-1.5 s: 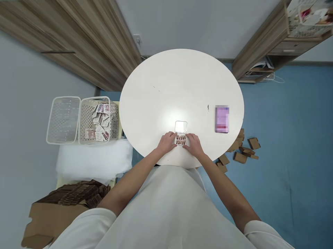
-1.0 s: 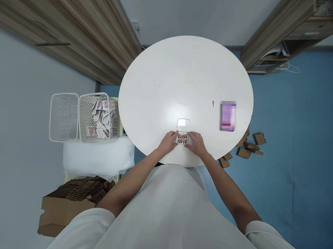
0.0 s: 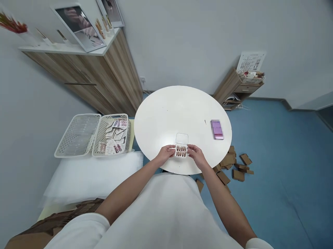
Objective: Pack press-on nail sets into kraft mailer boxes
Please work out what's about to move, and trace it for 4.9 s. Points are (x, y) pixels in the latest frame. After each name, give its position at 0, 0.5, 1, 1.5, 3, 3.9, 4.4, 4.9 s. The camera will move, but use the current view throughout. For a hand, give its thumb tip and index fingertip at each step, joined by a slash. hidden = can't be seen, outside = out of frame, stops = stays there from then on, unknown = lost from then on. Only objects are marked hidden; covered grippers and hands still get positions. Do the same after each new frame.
press-on nail set card: (181, 151) (184, 156) (193, 153) (201, 152) (150, 138) (144, 131) (147, 134) (147, 134)
clear plastic hinged case: (181, 147) (184, 151) (193, 153) (201, 152) (150, 137) (144, 130) (147, 134) (147, 134)
left hand: (176, 150)/(177, 147) (178, 155)/(179, 152) (187, 151)/(189, 152) (197, 155)/(196, 155) (148, 142)/(145, 137) (143, 137)/(141, 131) (145, 141)/(141, 136) (130, 174)/(127, 172)
right hand: (189, 149)/(187, 145) (190, 147)/(188, 143) (201, 149)/(196, 145) (207, 150)/(204, 143) (154, 141)/(156, 134) (148, 137)/(150, 129) (151, 140)/(154, 131) (146, 152)/(143, 149)

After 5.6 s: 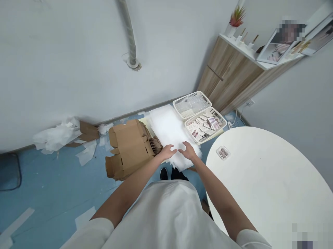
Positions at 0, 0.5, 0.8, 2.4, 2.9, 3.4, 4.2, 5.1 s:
white foam wrapping sheet: (171, 133) (171, 130) (172, 129) (191, 142) (250, 179) (243, 195) stops
left hand: (177, 150)/(175, 146) (175, 135)/(176, 136) (172, 136)/(173, 138) (183, 147)/(173, 140) (229, 186)/(224, 165) (230, 195)/(234, 185) (229, 196)/(233, 192) (216, 151)/(216, 147)
right hand: (179, 150)/(182, 142) (175, 145)/(175, 137) (173, 146)/(171, 138) (211, 155)/(206, 144) (264, 211)/(273, 204) (257, 220)/(265, 214) (249, 215)/(253, 208) (225, 162)/(227, 157)

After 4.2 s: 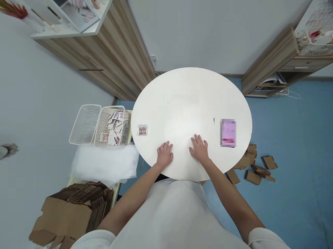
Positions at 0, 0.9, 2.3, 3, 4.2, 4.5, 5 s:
press-on nail set card: (143, 130) (143, 131) (184, 146) (185, 146) hidden hidden hidden
clear plastic hinged case: (143, 130) (143, 131) (184, 145) (185, 145) (182, 153) (181, 153) hidden
white foam wrapping sheet: (182, 135) (182, 135) (182, 135) (183, 138) (182, 145) (181, 147) (181, 152)
left hand: (171, 154)/(173, 146) (138, 135)/(139, 131) (179, 153)/(180, 145) (176, 168)/(178, 161) (168, 151)/(167, 145) (170, 154)/(176, 149) (176, 168)/(179, 159)
right hand: (191, 148)/(191, 139) (146, 138)/(148, 130) (190, 157)/(188, 146) (185, 161)/(185, 162) (194, 154)/(195, 147) (190, 158)/(186, 154) (184, 168)/(183, 160)

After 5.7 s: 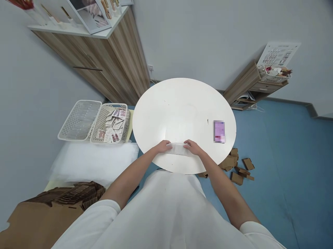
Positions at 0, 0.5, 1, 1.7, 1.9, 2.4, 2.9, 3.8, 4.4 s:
white foam wrapping sheet: (178, 145) (179, 144) (179, 148) (178, 146) (179, 146) (179, 146) (179, 142) (182, 139) (182, 138)
left hand: (172, 147)/(172, 147) (168, 145)/(166, 142) (175, 158)/(178, 148) (169, 146)/(165, 149) (168, 144)/(165, 146) (176, 155)/(180, 145) (177, 145)/(177, 145) (171, 143)/(173, 136) (181, 148)/(185, 142)
right hand: (185, 146)/(184, 144) (190, 145)/(191, 139) (184, 158)/(183, 151) (189, 145)/(189, 146) (193, 147)/(193, 145) (184, 155)/(182, 148) (185, 145)/(183, 143) (193, 141)/(199, 134) (191, 143)/(193, 141)

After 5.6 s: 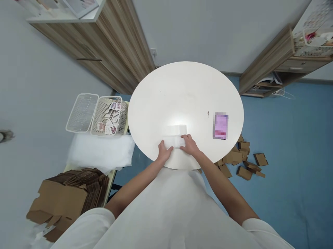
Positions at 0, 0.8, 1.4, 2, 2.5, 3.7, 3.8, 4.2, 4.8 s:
white foam wrapping sheet: (174, 139) (180, 136) (180, 135) (179, 136) (178, 137) (158, 126) (152, 123) (135, 114) (134, 111)
left hand: (171, 146)/(162, 140) (179, 143)/(179, 144) (178, 146)/(181, 141) (178, 150)/(179, 138) (178, 141)/(176, 138) (156, 133)/(155, 128) (150, 131)/(149, 126) (134, 121)/(133, 114) (130, 124)/(129, 118)
right hand: (181, 148)/(181, 138) (180, 146)/(179, 138) (182, 140)/(181, 137) (182, 148)/(178, 138) (181, 138)/(181, 134) (161, 134)/(165, 129) (156, 132)/(159, 125) (137, 124)/(143, 115) (137, 127)/(144, 115)

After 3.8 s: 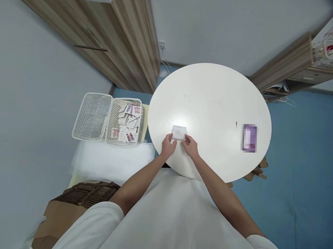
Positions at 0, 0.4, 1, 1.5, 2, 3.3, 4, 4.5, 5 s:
white foam wrapping sheet: (179, 133) (159, 120) (157, 118) stops
flat kraft mailer box blank: (65, 221) (65, 221) (65, 221) (65, 221) (65, 221) (69, 228) (72, 224) (113, 184) (193, 150)
left hand: (176, 141)/(173, 134) (157, 128)/(155, 120) (154, 132)/(152, 125) (149, 165)/(148, 158) (109, 206)/(106, 199) (95, 233)/(102, 228) (94, 244)/(101, 235) (96, 217)/(78, 216) (172, 165)/(171, 159)
right hand: (183, 142)/(185, 134) (161, 133)/(166, 121) (164, 136)/(170, 123) (165, 152)/(165, 142) (127, 190)/(123, 183) (89, 235)/(91, 227) (85, 220)/(81, 199) (131, 182)/(127, 163) (221, 157)/(219, 144)

